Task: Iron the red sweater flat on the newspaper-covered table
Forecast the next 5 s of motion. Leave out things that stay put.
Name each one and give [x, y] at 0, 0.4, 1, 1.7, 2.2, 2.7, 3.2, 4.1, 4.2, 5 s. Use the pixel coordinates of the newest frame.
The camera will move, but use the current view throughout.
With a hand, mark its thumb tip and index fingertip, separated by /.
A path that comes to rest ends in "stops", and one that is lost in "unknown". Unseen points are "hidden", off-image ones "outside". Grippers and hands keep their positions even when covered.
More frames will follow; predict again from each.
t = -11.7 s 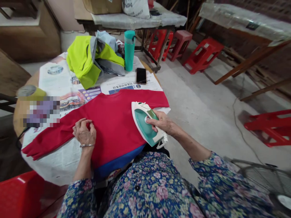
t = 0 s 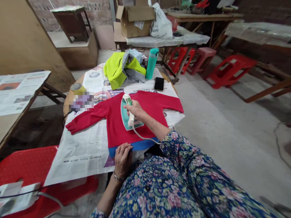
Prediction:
white and teal iron: [130, 113] [133, 119] [133, 120] [145, 127] [143, 121] [141, 119] [139, 119] [138, 118] [138, 118] [139, 123]
left hand: [128, 150]/[133, 147] [129, 151]/[133, 147] [128, 151]/[127, 143] [128, 151]/[132, 146] stops
right hand: [121, 106]/[126, 106] [125, 114]/[130, 113] [123, 116]/[129, 114] [139, 124]/[144, 124] [136, 118]/[142, 118] [134, 116]/[139, 114] [131, 115]/[137, 113] [128, 113]/[135, 111] [128, 114]/[135, 112] [132, 121]/[136, 118]

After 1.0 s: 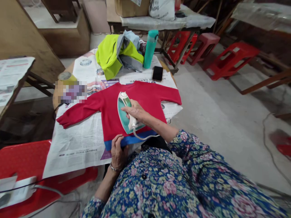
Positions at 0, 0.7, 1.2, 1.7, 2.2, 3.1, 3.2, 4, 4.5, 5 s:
white and teal iron: [129, 113] [142, 120] [140, 114] [137, 112] [136, 112] [134, 111] [134, 111] [135, 116] [138, 110] [131, 99]
left hand: [124, 143]/[123, 136] [124, 144]/[129, 139] stops
right hand: [118, 109]/[125, 107] [135, 116]/[140, 116] [132, 111]/[138, 110] [130, 108]/[136, 107] [127, 108]/[133, 105] [124, 106]/[131, 103] [124, 106]/[131, 104] [128, 113]/[132, 111] [131, 107]/[136, 106] [122, 94]/[127, 92]

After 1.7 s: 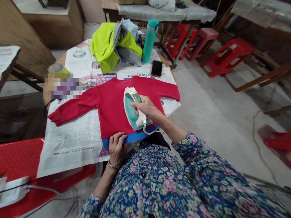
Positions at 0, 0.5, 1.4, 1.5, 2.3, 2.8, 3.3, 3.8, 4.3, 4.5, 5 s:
white and teal iron: [135, 108] [134, 108] [132, 107] [132, 107] [134, 112] [136, 107] [128, 95] [138, 111] [140, 113] [140, 112] [136, 108]
right hand: [128, 105]/[134, 103] [125, 104]/[131, 101] [122, 102]/[129, 99] [121, 102]/[129, 100] [126, 110]/[130, 108] [129, 103]/[134, 102] [119, 89]/[125, 87] [130, 108]/[136, 107] [134, 110]/[139, 109] [133, 110]/[139, 108] [128, 105]/[135, 103]

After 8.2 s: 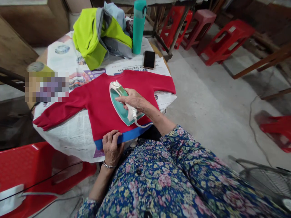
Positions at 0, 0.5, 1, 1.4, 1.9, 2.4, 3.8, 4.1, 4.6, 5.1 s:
white and teal iron: [124, 103] [123, 103] [124, 102] [124, 103] [125, 103] [125, 103] [135, 106] [138, 110] [149, 103] [146, 94]
red sweater with blue hem: [109, 107] [109, 107] [109, 107] [109, 107] [109, 107] [109, 107] [109, 107] [109, 107] [109, 107] [116, 94]
left hand: [121, 139]/[121, 134] [122, 139]/[122, 134] [121, 138]/[121, 134] [121, 138]/[122, 134] [121, 137]/[123, 134] [121, 138]/[123, 134] [122, 139]/[123, 134] [125, 139]/[123, 134] [107, 87]/[103, 83] [110, 82]/[109, 81]
right hand: [110, 99]/[120, 96] [110, 99]/[119, 96] [109, 99]/[119, 96] [110, 97]/[120, 96] [111, 96]/[121, 96] [110, 96]/[121, 96] [129, 102]/[136, 103] [133, 105]/[140, 107] [143, 98]/[150, 98] [139, 90]/[144, 90]

